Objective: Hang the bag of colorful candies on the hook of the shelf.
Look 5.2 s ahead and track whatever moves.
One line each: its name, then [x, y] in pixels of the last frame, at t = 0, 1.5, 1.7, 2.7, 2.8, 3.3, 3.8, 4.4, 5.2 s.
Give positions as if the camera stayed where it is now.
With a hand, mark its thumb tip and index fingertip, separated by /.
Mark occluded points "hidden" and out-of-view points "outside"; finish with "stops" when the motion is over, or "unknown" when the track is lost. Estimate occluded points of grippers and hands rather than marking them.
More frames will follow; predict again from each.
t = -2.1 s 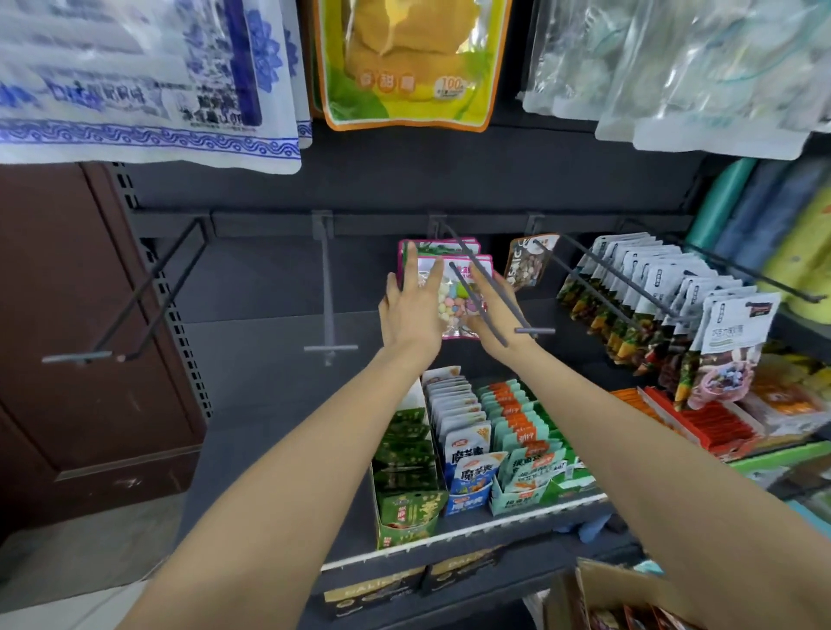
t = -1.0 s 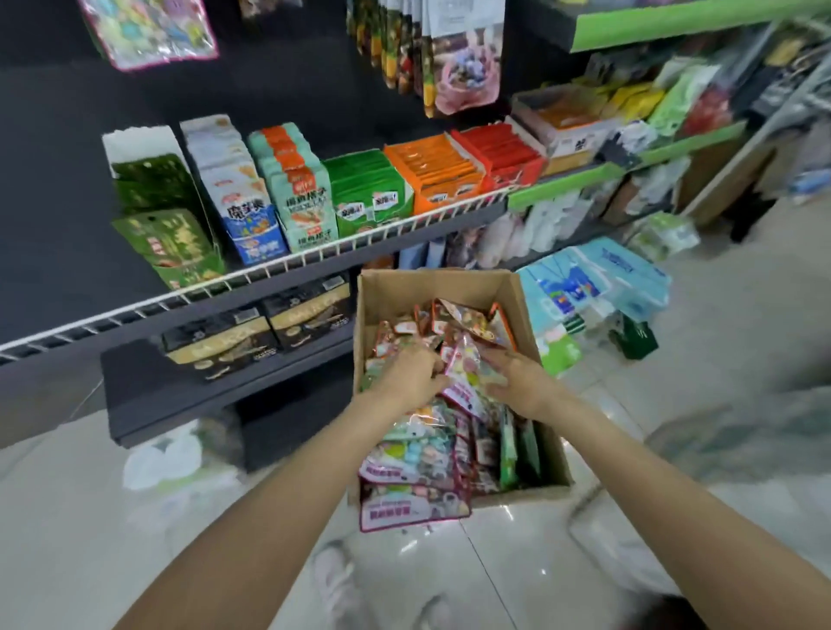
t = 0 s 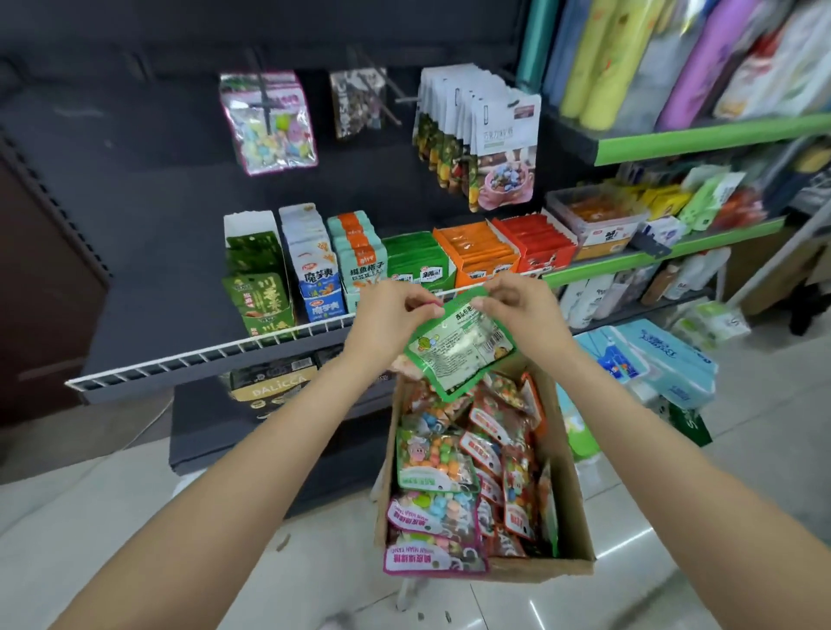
pink-edged bag of pastel candies: [408, 364] [262, 256] [242, 242] hidden hidden [274, 221] [284, 180] [289, 177] [281, 128]
green-edged bag of colorful candy balls: [460, 344] [283, 226] [274, 206] [241, 124] [257, 126] [221, 103] [221, 103] [221, 103] hidden
left hand: [443, 306]/[442, 302] [271, 196]/[277, 198] [253, 170]/[258, 172] [180, 123]/[199, 124] [190, 132]/[207, 131] [268, 154]/[269, 147] [230, 151]/[237, 122] [232, 141]/[237, 109] [259, 150]/[231, 78]
right hand: [469, 300]/[480, 303] [300, 197]/[314, 162] [299, 169]/[295, 174] [298, 97]/[291, 120] [296, 96]/[292, 114] [274, 172]/[274, 184] [300, 137]/[287, 111] [296, 145]/[297, 116] [277, 148]/[298, 96]

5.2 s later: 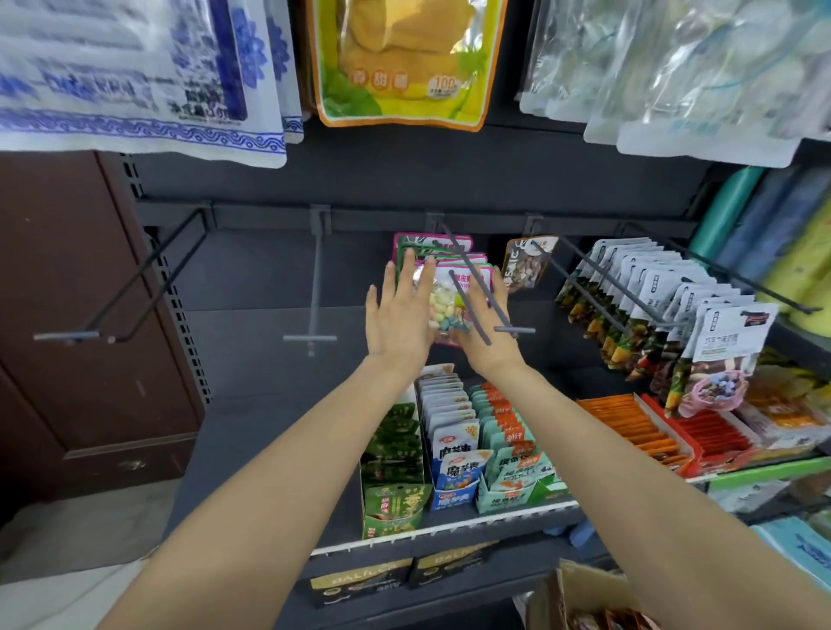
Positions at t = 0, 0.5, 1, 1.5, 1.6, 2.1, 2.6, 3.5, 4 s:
green-edged bag of colorful candy balls: hidden hidden outside outside outside outside [558, 528] [413, 419] [406, 420]
orange-edged bag of fruit gummies: hidden hidden hidden hidden hidden outside [603, 583] [513, 433] [489, 397]
left hand: [432, 325]/[425, 253] [468, 386]/[472, 357] outside outside outside outside [547, 571]/[551, 570] [388, 381]/[397, 393] [388, 376]/[393, 382]
right hand: [452, 324]/[485, 272] [518, 380]/[510, 351] outside outside outside outside [575, 504]/[560, 503] [537, 364]/[545, 380] [518, 340]/[532, 361]

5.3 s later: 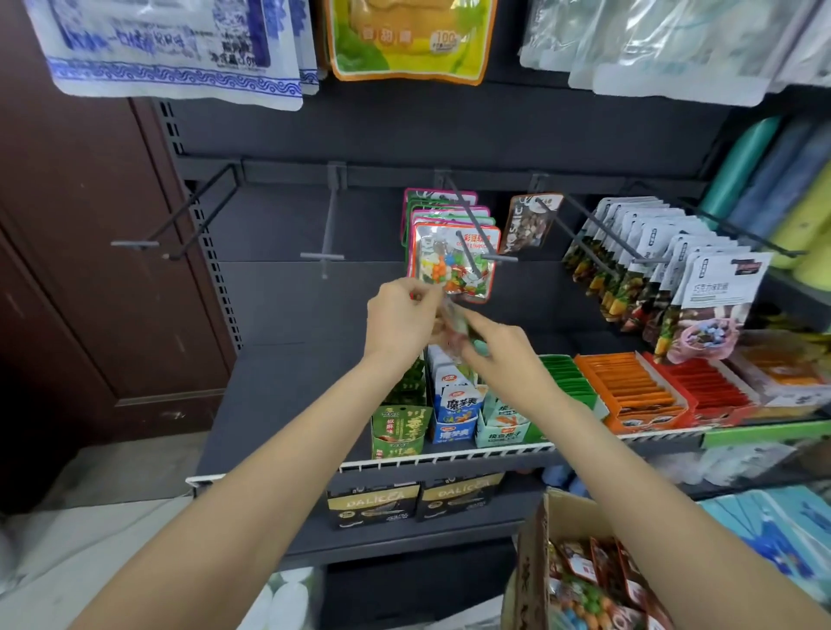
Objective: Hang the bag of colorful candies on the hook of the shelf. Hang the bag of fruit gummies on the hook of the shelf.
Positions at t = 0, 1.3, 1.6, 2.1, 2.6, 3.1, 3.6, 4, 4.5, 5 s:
green-edged bag of colorful candy balls: [454, 325] [477, 313] [478, 308] [457, 261] stops
pink-edged bag of pastel candies: outside outside outside outside outside outside outside outside [531, 493] [450, 365]
orange-edged bag of fruit gummies: hidden hidden hidden hidden hidden hidden outside outside [657, 524] [522, 374]
left hand: [436, 289]/[447, 299] [469, 332]/[456, 261] [469, 330]/[455, 261] [441, 285]/[439, 222] [462, 330]/[461, 293] outside/[646, 602] outside outside [523, 441]/[518, 394] [429, 342]/[435, 315]
right hand: [454, 339]/[443, 301] [489, 316]/[503, 263] [491, 314]/[505, 262] [469, 288]/[481, 231] [511, 327]/[512, 297] outside outside outside [681, 491]/[660, 429] [545, 342]/[543, 314]

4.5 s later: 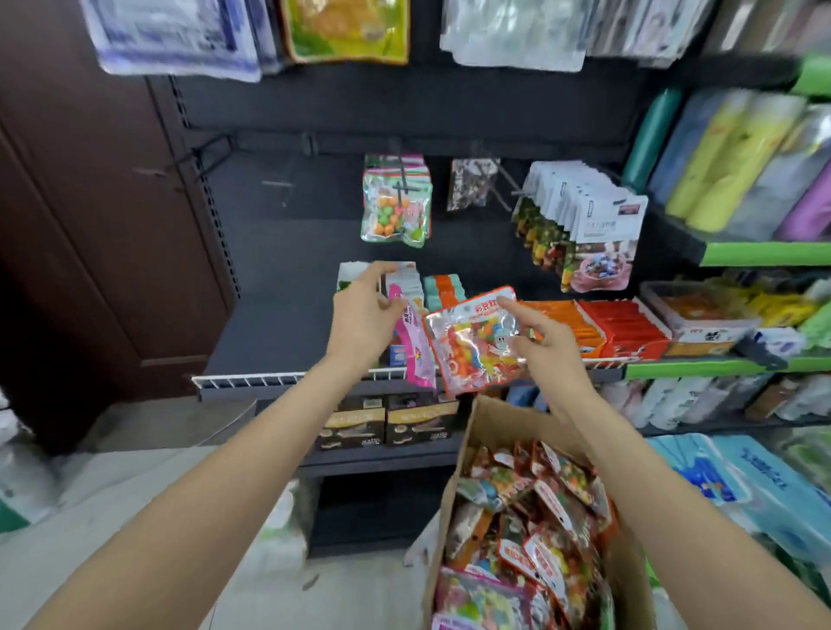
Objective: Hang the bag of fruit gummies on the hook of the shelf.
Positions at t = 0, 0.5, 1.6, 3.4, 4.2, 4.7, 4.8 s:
pink-edged bag of pastel candies: [413, 340] [368, 263] [256, 259] [261, 241] [400, 238] stops
orange-edged bag of fruit gummies: [478, 342] [427, 272] [304, 227] [312, 177] stops
left hand: [399, 295]/[400, 268] [349, 242]/[356, 226] [246, 218]/[240, 223] [248, 205]/[242, 213] [379, 234]/[379, 189] stops
right hand: [513, 336]/[499, 295] [434, 245]/[435, 226] [312, 220]/[298, 190] [321, 186]/[319, 165] [415, 220]/[413, 191] stops

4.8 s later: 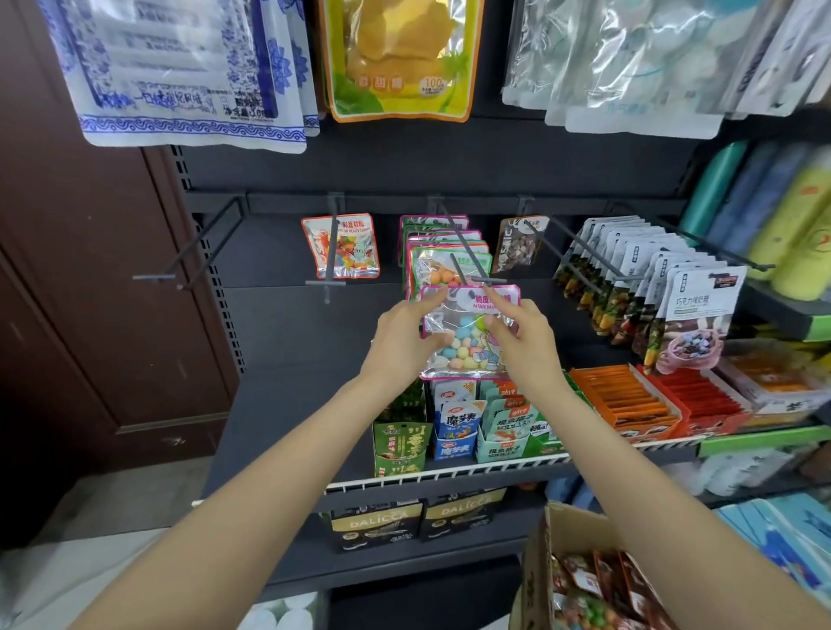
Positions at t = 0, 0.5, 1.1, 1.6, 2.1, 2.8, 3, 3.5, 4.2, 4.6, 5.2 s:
pink-edged bag of pastel candies: [469, 333] [451, 295] [450, 292] [450, 292] [450, 292] [450, 292] [450, 292] [450, 292] [450, 292] [450, 292] hidden
green-edged bag of colorful candy balls: hidden hidden hidden outside outside [699, 610] [582, 519] [460, 397] [470, 330] [475, 326] [457, 309]
orange-edged bag of fruit gummies: hidden hidden hidden outside outside [584, 597] [482, 529] [385, 434] [392, 384] [403, 381] [412, 376]
left hand: [449, 331]/[444, 281] [415, 309]/[428, 259] [559, 477]/[560, 457] outside outside [637, 532]/[637, 525] [524, 467]/[529, 462] [412, 368]/[419, 372] [389, 320]/[400, 327] [395, 316]/[404, 322] [418, 318]/[423, 325]
right hand: [493, 310]/[492, 276] [470, 298]/[475, 263] [617, 517]/[593, 491] outside outside [677, 528]/[700, 500] [573, 457]/[584, 450] [502, 375]/[498, 380] [496, 287]/[491, 290] [496, 286]/[496, 282] [470, 334]/[468, 329]

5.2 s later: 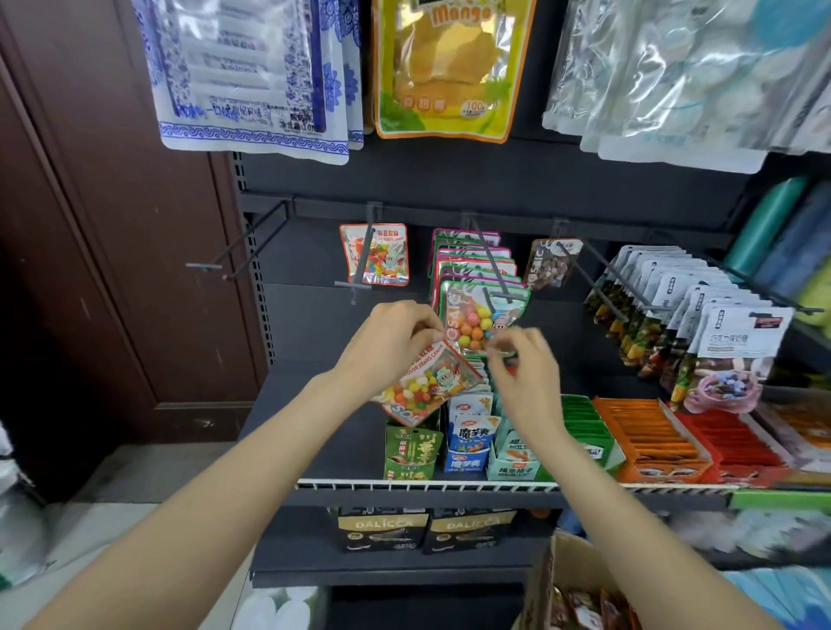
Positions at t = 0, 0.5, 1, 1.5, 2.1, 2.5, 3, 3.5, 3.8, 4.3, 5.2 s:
orange-edged bag of fruit gummies: [427, 383] [385, 364] [367, 339] [374, 303] [377, 254] stops
orange-edged bag of fruit gummies: hidden hidden hidden hidden hidden hidden outside outside outside outside [382, 410]
orange-edged bag of fruit gummies: hidden hidden hidden hidden hidden hidden hidden outside outside outside [425, 426]
left hand: [436, 327]/[441, 334] [345, 341]/[338, 302] [330, 334]/[330, 286] [342, 295]/[347, 256] [353, 257]/[354, 222] [398, 359]/[407, 351] outside outside outside [609, 601]/[606, 622] [378, 371]/[383, 360]
right hand: [488, 348]/[486, 343] [405, 352]/[388, 330] [386, 333]/[383, 287] [386, 301]/[391, 262] [379, 236]/[393, 223] [432, 370]/[421, 352] outside outside outside [758, 628]/outside [453, 401]/[452, 393]

